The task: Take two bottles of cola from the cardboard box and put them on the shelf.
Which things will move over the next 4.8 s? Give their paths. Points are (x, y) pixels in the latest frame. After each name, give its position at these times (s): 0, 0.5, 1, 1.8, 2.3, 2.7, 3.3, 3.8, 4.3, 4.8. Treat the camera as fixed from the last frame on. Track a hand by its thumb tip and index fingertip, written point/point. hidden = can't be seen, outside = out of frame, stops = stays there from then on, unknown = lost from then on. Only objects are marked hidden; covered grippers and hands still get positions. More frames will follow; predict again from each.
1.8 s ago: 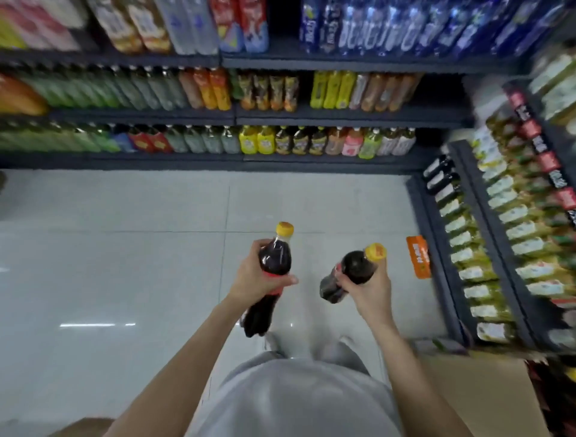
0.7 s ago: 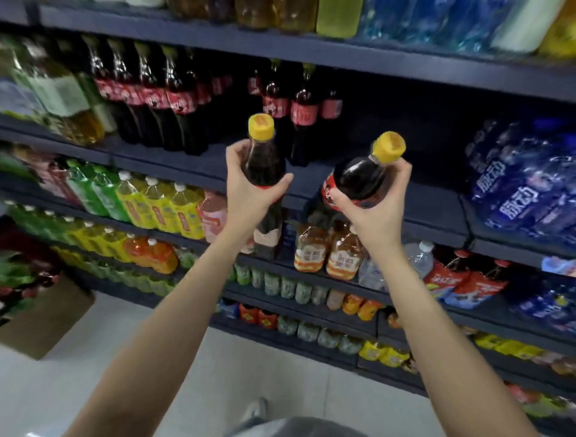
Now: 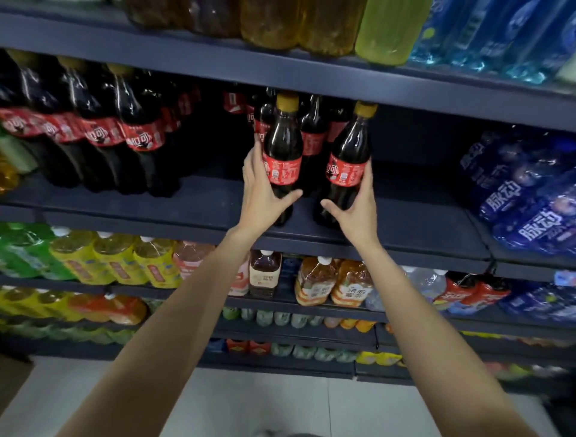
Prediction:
cola bottle with yellow cap: (283, 162) (284, 151) stops
cola bottle with yellow cap: (347, 167) (342, 148) stops
left hand: (302, 191)/(259, 143) (291, 184)/(263, 162) (307, 213)/(287, 194) outside outside outside outside unknown
right hand: (321, 199)/(367, 157) (325, 180)/(361, 147) (359, 211)/(370, 191) outside unknown

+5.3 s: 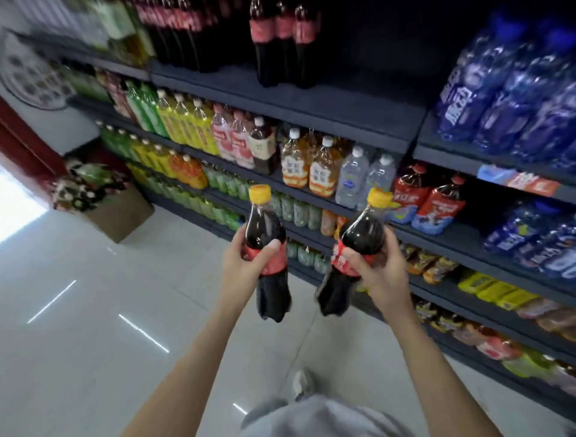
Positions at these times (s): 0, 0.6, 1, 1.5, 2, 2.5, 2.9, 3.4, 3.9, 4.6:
cola bottle with yellow cap: (268, 255) (308, 51) (323, 50) (350, 34) (353, 23) stops
cola bottle with yellow cap: (355, 252) (355, 60) (355, 52) (372, 36) (382, 26) stops
left hand: (281, 243)/(270, 227) (327, 60)/(308, 37) (329, 78)/(315, 49) (350, 62)/(333, 43) (353, 53)/(339, 26) (350, 60)/(354, 55) (354, 139)/(362, 143) (372, 415)/(381, 421) outside unknown
right hand: (340, 250)/(358, 226) (341, 68)/(372, 44) (338, 78)/(381, 46) (358, 66)/(391, 38) (370, 58)/(402, 29) (375, 73)/(386, 62) (388, 192)/(395, 188) outside unknown

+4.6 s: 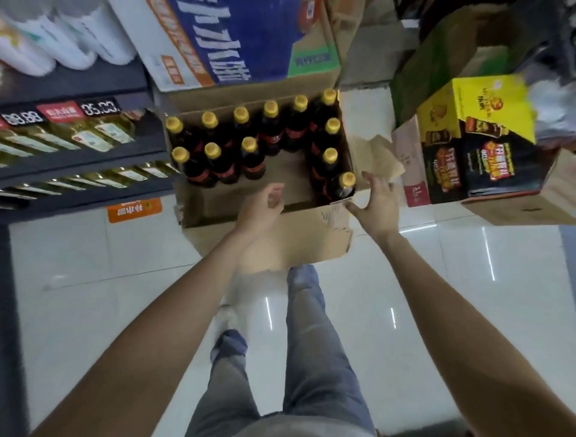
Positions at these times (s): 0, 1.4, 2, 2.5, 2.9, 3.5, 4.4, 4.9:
cola bottle with yellow cap: (324, 169) (242, 188) outside hidden hidden hidden hidden hidden
cola bottle with yellow cap: (338, 187) (330, 154) outside hidden hidden hidden hidden hidden
left hand: (281, 202)/(283, 187) (261, 204)/(221, 178) outside unknown
right hand: (346, 204)/(363, 177) (316, 168)/(340, 135) outside unknown

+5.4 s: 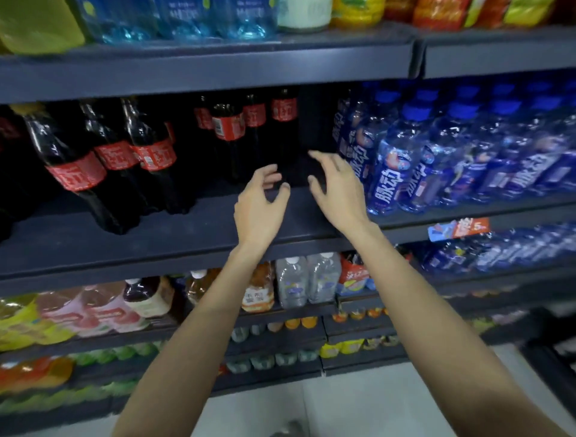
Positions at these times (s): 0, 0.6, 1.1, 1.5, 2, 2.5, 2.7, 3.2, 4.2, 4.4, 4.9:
cola bottle with yellow cap: outside outside outside outside outside outside hidden hidden (508, 408) (380, 272) (270, 151)
cola bottle with yellow cap: hidden hidden hidden hidden hidden hidden hidden hidden outside (452, 227) (321, 146)
left hand: (284, 181)/(273, 161) outside outside outside outside outside unknown
right hand: (313, 175)/(312, 150) outside outside unknown

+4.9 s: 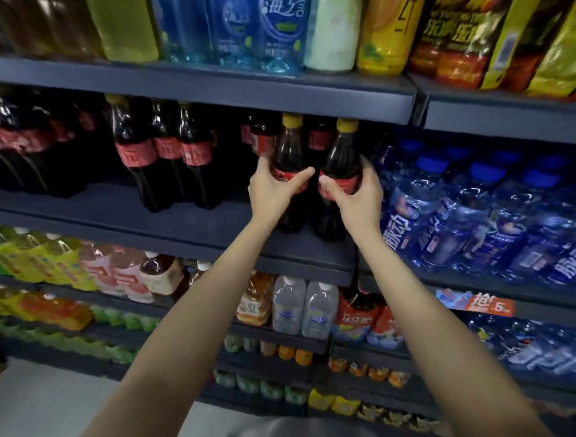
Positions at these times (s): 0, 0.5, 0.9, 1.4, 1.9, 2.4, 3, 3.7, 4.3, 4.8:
cola bottle with yellow cap: (289, 173) (304, 161) (309, 152) stops
cola bottle with yellow cap: (338, 180) (347, 172) (345, 156) stops
left hand: (313, 168)/(282, 154) (316, 182)/(285, 147) (313, 182)/(287, 155) (316, 208)/(290, 174) (398, 372)/(415, 366) outside unknown
right hand: (321, 177)/(350, 154) (323, 188)/(372, 159) (332, 189)/(367, 157) (326, 205)/(352, 173) outside/(471, 420) unknown

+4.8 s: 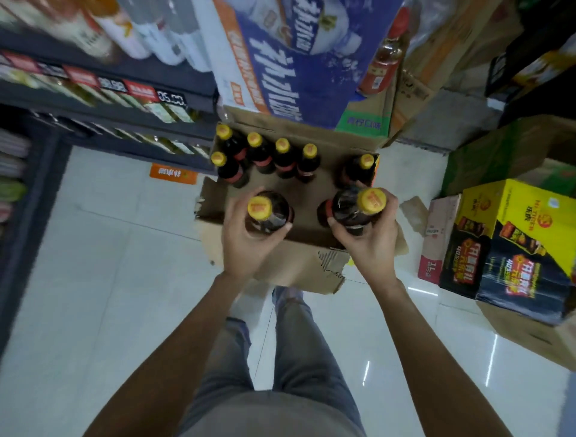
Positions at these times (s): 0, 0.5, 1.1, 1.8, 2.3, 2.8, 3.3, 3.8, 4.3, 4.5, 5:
cola bottle with yellow cap: (268, 212) outside outside outside hidden hidden hidden hidden hidden hidden hidden
cola bottle with yellow cap: (353, 207) (104, 316) outside outside hidden hidden hidden hidden hidden hidden hidden
left hand: (289, 223)/(262, 192) (54, 357)/(10, 352) outside outside unknown
right hand: (329, 219)/(367, 190) (132, 304)/(118, 263) outside outside unknown

